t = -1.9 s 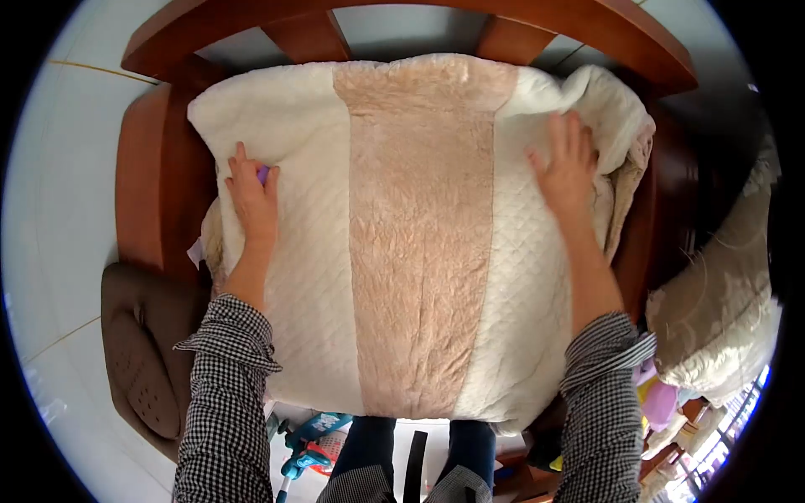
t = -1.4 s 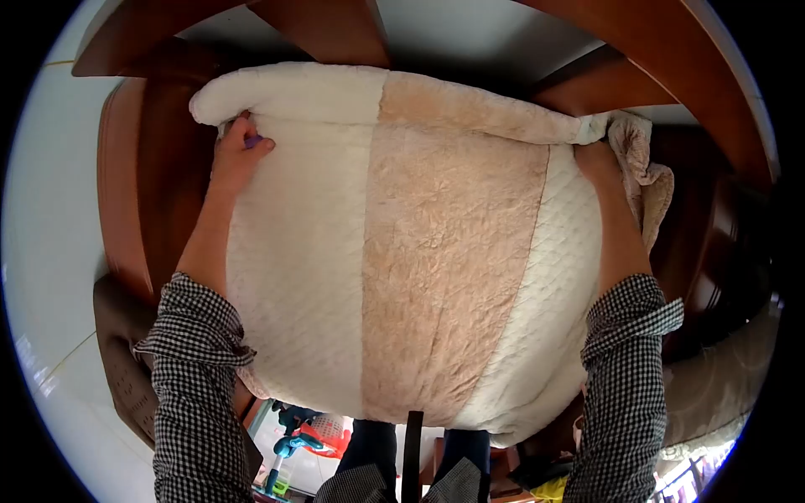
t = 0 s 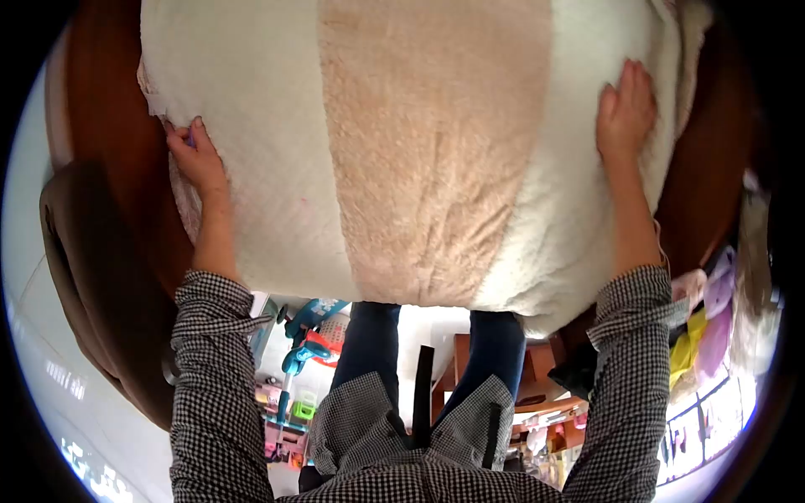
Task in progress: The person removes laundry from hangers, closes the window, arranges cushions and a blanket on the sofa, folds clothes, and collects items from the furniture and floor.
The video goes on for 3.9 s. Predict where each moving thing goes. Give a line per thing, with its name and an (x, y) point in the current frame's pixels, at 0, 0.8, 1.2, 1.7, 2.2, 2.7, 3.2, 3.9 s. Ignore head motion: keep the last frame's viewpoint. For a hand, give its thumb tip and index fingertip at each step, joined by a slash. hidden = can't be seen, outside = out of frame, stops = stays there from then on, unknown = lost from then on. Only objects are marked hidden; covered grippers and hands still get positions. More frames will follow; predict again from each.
cream and tan striped seat cover: (428, 132) (392, 166) (392, 166) (392, 166) (377, 203) (407, 129) (419, 173) (419, 173)
left hand: (197, 119)/(188, 128) (420, 367)/(416, 362) (435, 375)/(428, 375) (530, 341)/(538, 331) (551, 310)/(561, 299) (545, 293)/(560, 281) (331, 363)/(338, 352) unknown
right hand: (611, 86)/(627, 61) (497, 389)/(498, 385) (472, 388)/(474, 380) (466, 388)/(483, 379) (508, 334)/(507, 320) (507, 341)/(517, 334) (546, 424)/(546, 415) unknown

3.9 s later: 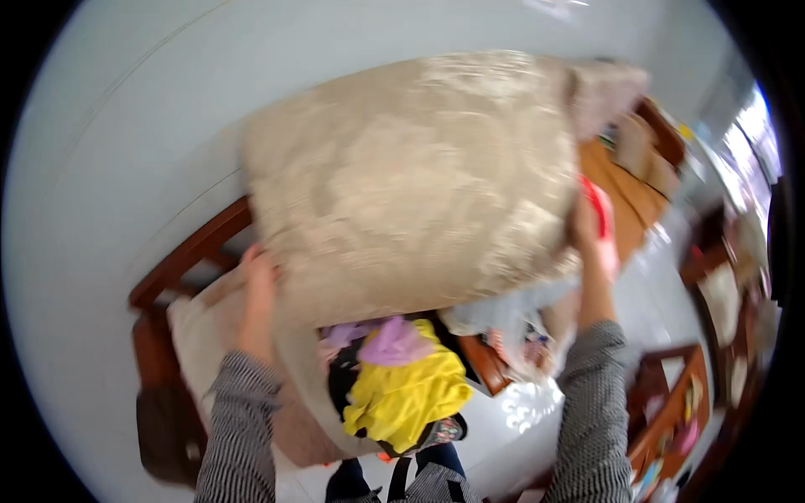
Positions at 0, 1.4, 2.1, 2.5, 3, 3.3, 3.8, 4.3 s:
large beige floral cushion: (409, 189) (209, 292) (201, 281) (198, 264) stops
yellow hoodie: (405, 396) (405, 396) (405, 396) (405, 396) (405, 388) (413, 379) (247, 381) (254, 365)
black embroidered skirt: (434, 434) (434, 434) (434, 434) (434, 434) (434, 434) (434, 434) (397, 398) (373, 415)
left hand: (269, 249)/(268, 239) (153, 358)/(152, 354) (127, 352)/(130, 350) (145, 337)/(143, 332) (281, 400)/(281, 392) (355, 402)/(367, 400) (216, 428)/(205, 403) (278, 451)/(261, 422)
right hand: (569, 191)/(566, 191) (249, 269)/(252, 251) (243, 256)/(248, 232) (232, 251)/(249, 230) (378, 410)/(392, 388) (368, 424)/(366, 414) (429, 438)/(453, 413) outside

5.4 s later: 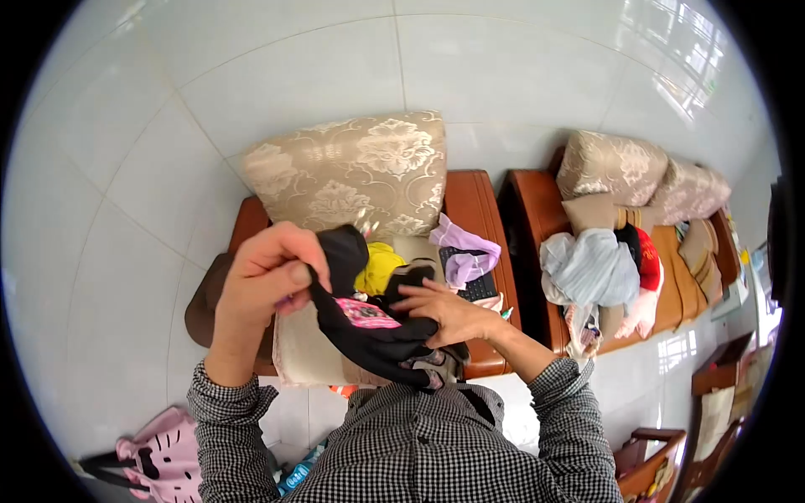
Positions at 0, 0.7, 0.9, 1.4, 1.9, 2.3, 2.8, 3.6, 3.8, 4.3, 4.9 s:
black embroidered skirt: (377, 321) (397, 393) (373, 352) (380, 314) (384, 308) (356, 357) (311, 337) (305, 328) stops
lilac sheer cloth: (465, 251) (465, 251) (465, 251) (465, 251) (465, 251) (465, 251) (465, 251) (463, 232) (424, 224) (442, 267) (424, 327)
small pale pink cloth: (491, 303) (491, 303) (491, 303) (491, 303) (491, 303) (491, 303) (491, 303) (491, 303) (467, 307) (429, 324) (424, 311)
left hand: (304, 267)/(310, 269) (333, 423)/(332, 414) (314, 392)/(308, 386) (307, 329)/(290, 331) (347, 321)/(333, 300) (335, 369)/(326, 350) (298, 321)/(287, 312) (445, 242)/(442, 244) (397, 242)/(395, 244) (428, 282)/(426, 276) (392, 284)/(389, 282)
right hand: (431, 344)/(413, 324) (422, 384)/(405, 374) (411, 337)/(403, 325) (421, 292)/(422, 277) (374, 320)/(371, 282) (330, 358)/(323, 327) (382, 334)/(386, 324) (503, 328)/(504, 316) (489, 318)/(486, 303) (439, 305)/(440, 304) (537, 344)/(547, 338)

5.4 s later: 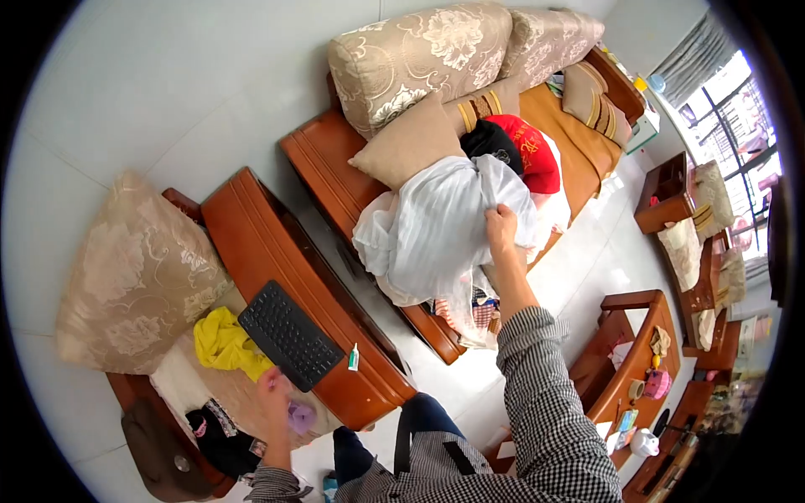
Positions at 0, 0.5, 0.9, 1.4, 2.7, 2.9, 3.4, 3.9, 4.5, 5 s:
gray tulle skirt with black waistband: (440, 226) (391, 399) (268, 500) outside outside outside outside outside outside outside
left hand: (280, 378)/(274, 369) (374, 395)/(362, 354) outside unknown
right hand: (483, 213)/(485, 213) (402, 496)/(389, 491) outside unknown

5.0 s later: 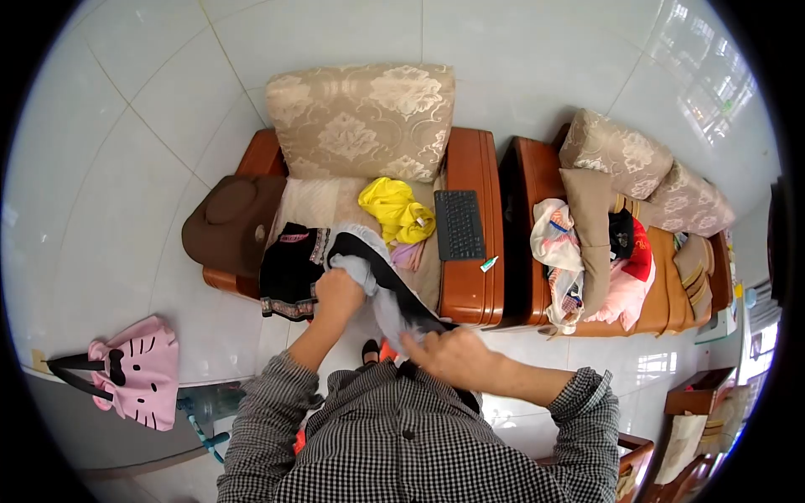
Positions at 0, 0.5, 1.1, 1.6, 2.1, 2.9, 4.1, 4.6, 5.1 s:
gray tulle skirt with black waistband: (384, 289) (420, 312) (415, 334) (395, 309) (375, 324) (412, 301) (398, 356) (397, 266) (311, 254)
left hand: (350, 280)/(344, 286) (363, 300)/(346, 290) (406, 324)/(381, 320) (412, 371)/(380, 354) (305, 290)/(297, 259) (418, 266)/(425, 274) (456, 361)/(450, 347) (344, 273)/(358, 283) (296, 251)/(294, 253)
right hand: (433, 357)/(411, 335) (485, 311)/(487, 309) (407, 346)/(405, 339) (386, 331)/(378, 325) (441, 363)/(439, 350) (420, 293)/(431, 275) (452, 372)/(443, 352) (424, 251)/(408, 249) (361, 251)/(364, 253)

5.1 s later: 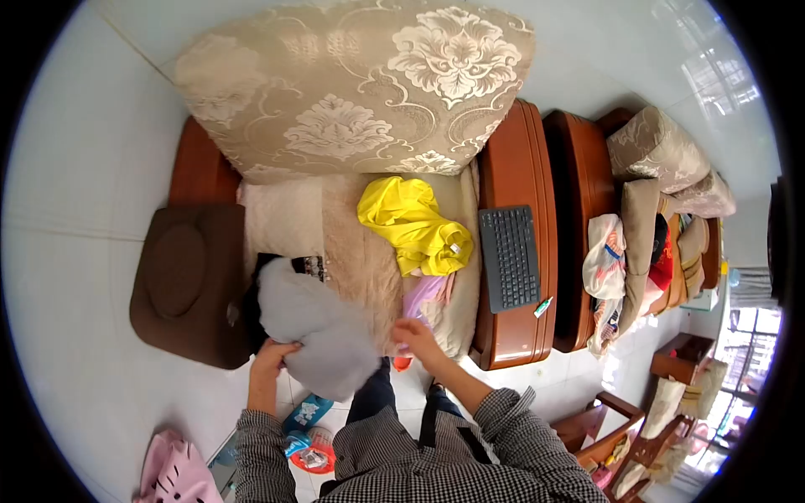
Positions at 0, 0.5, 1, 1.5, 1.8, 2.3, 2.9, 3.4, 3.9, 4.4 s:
yellow hoodie: (414, 226) (408, 224) (407, 236) (391, 152) (462, 150) (447, 169) stops
small pale pink cloth: (444, 289) (444, 289) (444, 289) (444, 289) (444, 289) (432, 280) (267, 220) stops
gray tulle skirt with black waistband: (314, 327) (286, 296) (300, 290) stops
white patterned scarf: (605, 267) (605, 267) (605, 267) (605, 267) (605, 267) (605, 267) (605, 267) (622, 284) (631, 341) (560, 425)
left hand: (297, 342)/(290, 331) (257, 302)/(246, 296) (433, 259)/(406, 229) (550, 180)/(527, 135) (486, 202)/(481, 196) (434, 292)/(435, 292) (339, 307)/(335, 308) (587, 325)/(577, 329) (657, 406)/(656, 382) outside/(503, 488)
right hand: (395, 333)/(394, 324) (448, 252)/(451, 241) (445, 266)/(437, 250) (524, 366)/(521, 360) (487, 407)/(484, 405) (448, 408)/(446, 407) (561, 341)/(574, 336) (627, 322)/(623, 323) (647, 363)/(624, 350) (667, 426)/(665, 397)

